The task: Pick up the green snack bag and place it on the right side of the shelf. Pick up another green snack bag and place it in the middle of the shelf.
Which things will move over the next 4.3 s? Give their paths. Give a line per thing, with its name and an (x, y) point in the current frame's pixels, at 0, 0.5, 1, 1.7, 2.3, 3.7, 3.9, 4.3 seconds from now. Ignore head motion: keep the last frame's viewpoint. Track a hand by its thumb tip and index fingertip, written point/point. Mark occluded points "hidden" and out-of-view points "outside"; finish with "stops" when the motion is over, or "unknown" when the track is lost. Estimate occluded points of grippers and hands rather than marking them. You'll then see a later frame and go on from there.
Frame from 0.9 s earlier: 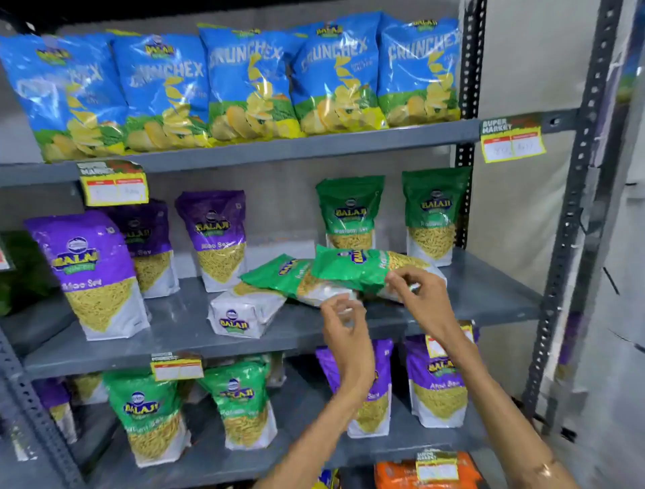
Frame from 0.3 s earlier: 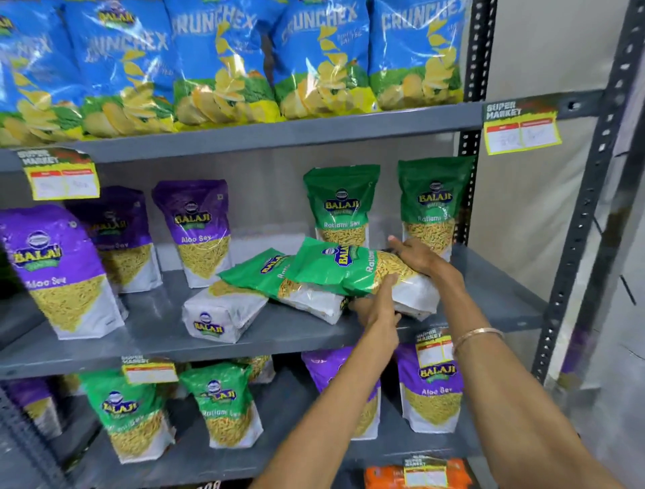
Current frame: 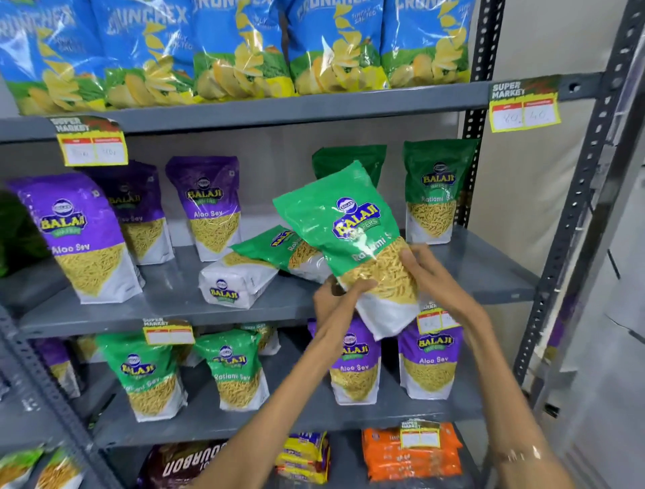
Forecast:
green Ratlami Sev snack bag: (358, 245) (303, 240) (419, 227) (462, 206) stops
green Ratlami Sev snack bag: (290, 252) (290, 252) (290, 252) (290, 252) (304, 253) (336, 225) (357, 218) (360, 215)
left hand: (373, 282)/(362, 274) (269, 292)/(277, 292) (390, 265)/(389, 244) (443, 237)/(431, 220) (307, 246)/(296, 273) (331, 286)/(315, 249) (347, 268)/(339, 238) (348, 260)/(337, 236)
right hand: (401, 250)/(397, 257) (321, 300)/(356, 266) (419, 270)/(434, 244) (472, 242)/(494, 229) (316, 220)/(323, 229) (345, 277)/(370, 239) (362, 261)/(381, 234) (365, 253)/(381, 229)

